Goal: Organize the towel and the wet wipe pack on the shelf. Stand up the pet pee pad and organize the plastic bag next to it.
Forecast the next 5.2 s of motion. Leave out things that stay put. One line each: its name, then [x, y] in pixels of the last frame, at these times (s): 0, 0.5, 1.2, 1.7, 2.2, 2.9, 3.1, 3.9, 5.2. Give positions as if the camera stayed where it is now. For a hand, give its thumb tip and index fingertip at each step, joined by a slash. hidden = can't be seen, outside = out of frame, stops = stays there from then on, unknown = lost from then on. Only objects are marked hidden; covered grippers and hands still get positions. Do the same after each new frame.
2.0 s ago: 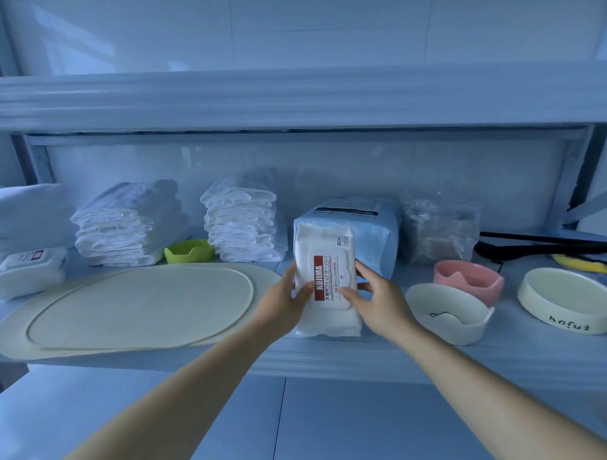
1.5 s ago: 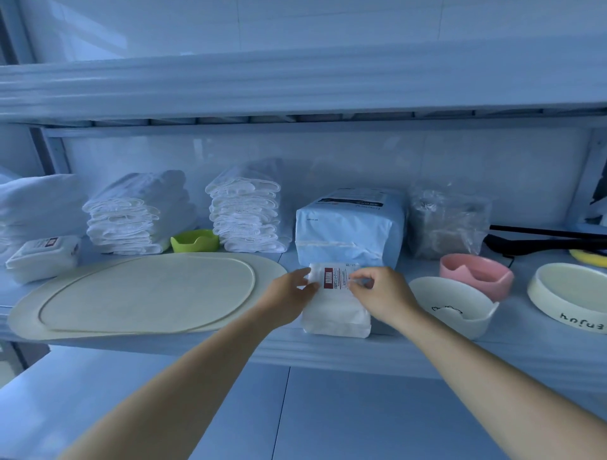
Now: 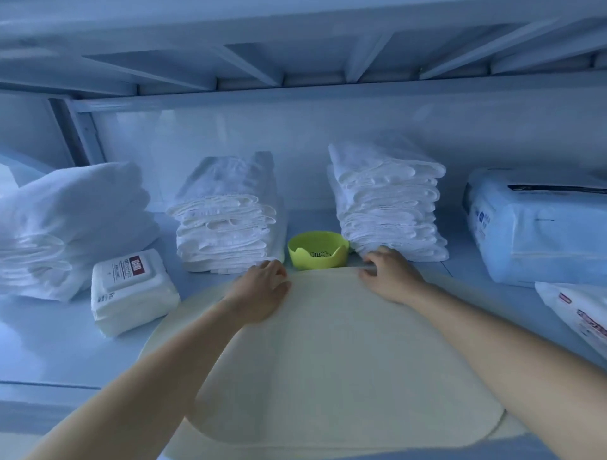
white wet wipe pack: [133, 290] [133, 290] [133, 290] [133, 290] [116, 283] [110, 286] [93, 288] [109, 291] hidden
left hand: [291, 280]/[282, 281] [290, 273]/[292, 274] [299, 289]/[296, 269] [295, 289]/[298, 274] [195, 288]/[195, 268] [131, 314]/[151, 301] [156, 302]/[176, 285] [297, 305]/[303, 280] [563, 254]/[581, 233]
right hand: [359, 269]/[365, 263] [369, 261]/[380, 267] [361, 280]/[369, 278] [351, 273]/[360, 268] [228, 290]/[233, 278] [203, 300]/[207, 285] [224, 300]/[226, 286] [335, 296]/[336, 277] outside

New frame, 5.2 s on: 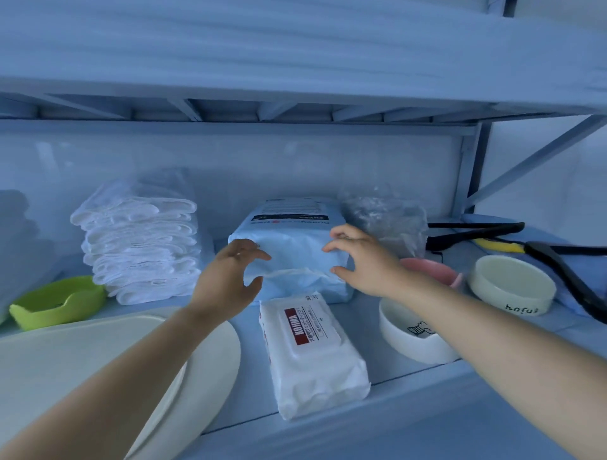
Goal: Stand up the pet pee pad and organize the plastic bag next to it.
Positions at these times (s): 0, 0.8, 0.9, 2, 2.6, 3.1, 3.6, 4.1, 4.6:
blue honeycare pee pad pack: [290, 247] [291, 244] [291, 242] [272, 212] [270, 207] [278, 208] [265, 213] [262, 208] [255, 204]
left hand: [258, 275]/[270, 256] [249, 274]/[252, 257] [248, 267]/[251, 253] [235, 269]/[221, 208] [218, 209]/[206, 164] [227, 232]/[198, 181] [236, 259]/[208, 208] [237, 276]/[232, 227] [270, 259]/[260, 218]
right hand: [331, 268]/[323, 249] [347, 287]/[321, 253] [344, 275]/[320, 245] [313, 251]/[299, 219] [316, 197]/[328, 166] [330, 196]/[334, 169] [283, 254]/[278, 213] [287, 259]/[274, 232] [306, 250]/[296, 221]

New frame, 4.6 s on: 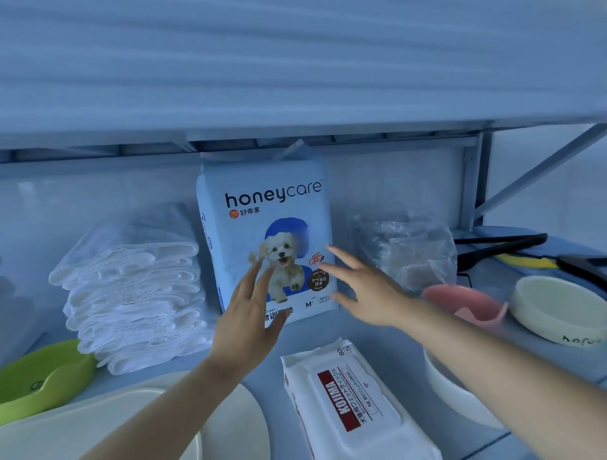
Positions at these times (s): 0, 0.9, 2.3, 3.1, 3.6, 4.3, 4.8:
white pet bowl: [460, 391] [460, 391] [407, 339] [405, 343] stops
pink pet bowl: [465, 306] [465, 306] [462, 318] stops
cream paw-print pet bowl: [561, 310] [561, 310] [561, 310] [548, 311] [547, 311] [537, 294] [536, 289]
left hand: [291, 306]/[275, 260] [418, 296]/[419, 280] [450, 352]/[438, 346] [553, 323]/[557, 319] outside/[583, 287] outside/[549, 281] [593, 274]/[561, 311]
right hand: [329, 292]/[315, 258] [498, 294]/[474, 284] [504, 327]/[508, 327] [596, 313]/[574, 292] [597, 297]/[568, 279] [605, 292]/[558, 256] [578, 273]/[553, 237]

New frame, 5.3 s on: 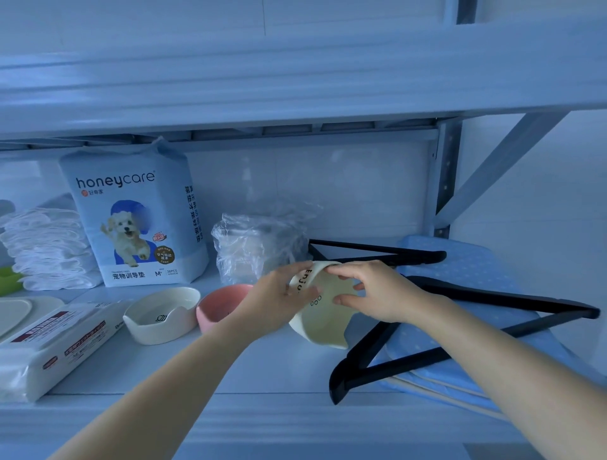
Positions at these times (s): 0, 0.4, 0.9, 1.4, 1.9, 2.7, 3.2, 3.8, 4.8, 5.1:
cream paw-print pet bowl: [322, 305] [322, 296] [317, 306] [318, 311] [322, 314] [308, 313] stops
clear plastic bag with contents: [258, 247] [258, 247] [258, 247] [258, 247] [258, 247] [258, 247] [258, 251] [263, 255] [242, 247] [242, 247]
left hand: [320, 284]/[316, 261] [296, 273]/[305, 259] [291, 276]/[302, 277] [315, 284]/[325, 287] [314, 325]/[325, 318] [265, 279]/[274, 274] [231, 241]/[237, 225] [239, 247]/[244, 232] [275, 239]/[276, 210] [374, 298]/[382, 272]
right hand: [332, 297]/[323, 262] [350, 282]/[332, 263] [351, 285]/[332, 278] [345, 297]/[335, 291] [342, 315]/[337, 316] [307, 277]/[311, 281] [258, 245]/[256, 231] [255, 247]/[255, 230] [334, 241]/[328, 228] [414, 296]/[401, 283]

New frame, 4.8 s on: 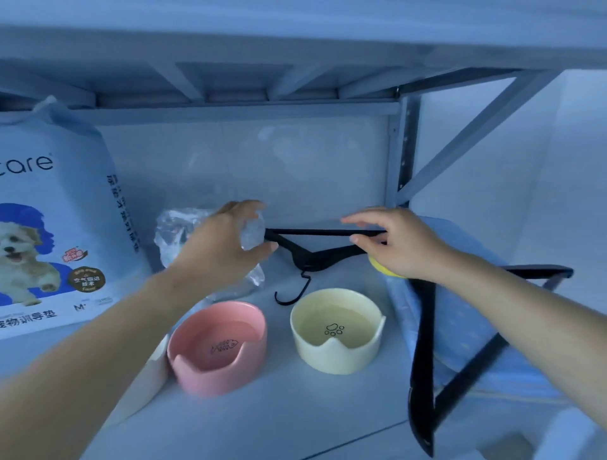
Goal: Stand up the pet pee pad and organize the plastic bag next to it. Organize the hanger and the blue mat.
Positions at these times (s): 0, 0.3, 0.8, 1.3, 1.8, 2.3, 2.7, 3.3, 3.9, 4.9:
black clothes hanger: [465, 327] [465, 327] [478, 325] [475, 313] [458, 266] [470, 292] [470, 287] [510, 289] [403, 229] [349, 242]
black clothes hanger: [318, 247] [318, 247] [318, 247] [318, 247] [318, 247] [318, 247] [318, 247] [318, 247] [340, 247] [312, 266]
left hand: [276, 242]/[269, 202] [434, 304]/[433, 270] [455, 334]/[445, 313] [451, 327]/[460, 302] [434, 287]/[436, 271] [448, 284]/[444, 278] [388, 292]/[391, 281] [415, 285]/[423, 273] [346, 252]/[353, 241] [327, 258]/[329, 243]
right hand: [351, 235]/[339, 219] [456, 290]/[438, 276] [505, 318]/[484, 304] [498, 306]/[479, 293] [488, 283]/[475, 274] [471, 282]/[465, 283] [418, 289]/[454, 293] [506, 304]/[507, 305] [434, 256]/[422, 246] [365, 253]/[355, 244]

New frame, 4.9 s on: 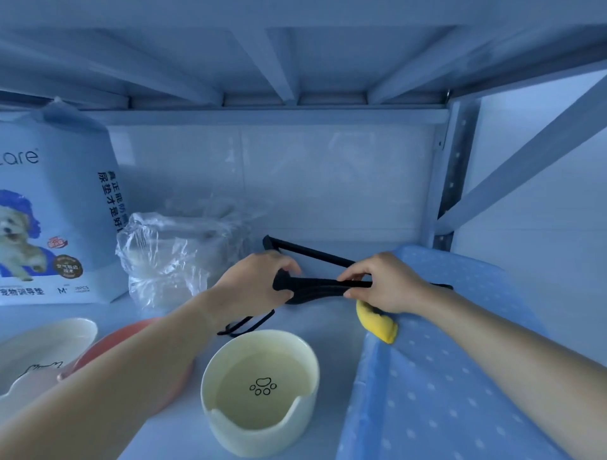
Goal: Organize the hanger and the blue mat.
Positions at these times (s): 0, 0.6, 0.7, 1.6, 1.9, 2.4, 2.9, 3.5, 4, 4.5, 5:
black clothes hanger: [327, 276] [336, 275] [339, 273] [346, 274] [356, 277] [361, 279] [358, 277] [347, 294] [339, 298] [325, 294] [325, 294]
black clothes hanger: [318, 289] [329, 286] [331, 286] [339, 285] [351, 291] [357, 298] [355, 296] [345, 309] [338, 312] [321, 308] [321, 308]
folded blue polka-dot mat: [451, 365] [451, 365] [451, 365] [451, 365] [451, 365] [451, 365] [451, 365] [451, 365] [451, 365] [451, 365] [483, 407]
left hand: [291, 291]/[300, 273] [310, 294]/[316, 284] [315, 290]/[322, 277] [320, 292]/[324, 280] [315, 288]/[326, 276] [347, 300]/[357, 286] [333, 289]/[341, 284] [328, 311]/[341, 304] [307, 300]/[338, 286] [355, 377]/[385, 365] outside
right hand: [344, 293]/[336, 279] [360, 289]/[357, 279] [364, 286]/[360, 274] [365, 288]/[379, 286] [361, 291]/[370, 290] [386, 263]/[376, 268] [384, 272]/[383, 282] [367, 281]/[369, 290] [384, 274]/[377, 269] [435, 403]/[433, 359] outside/[479, 450]

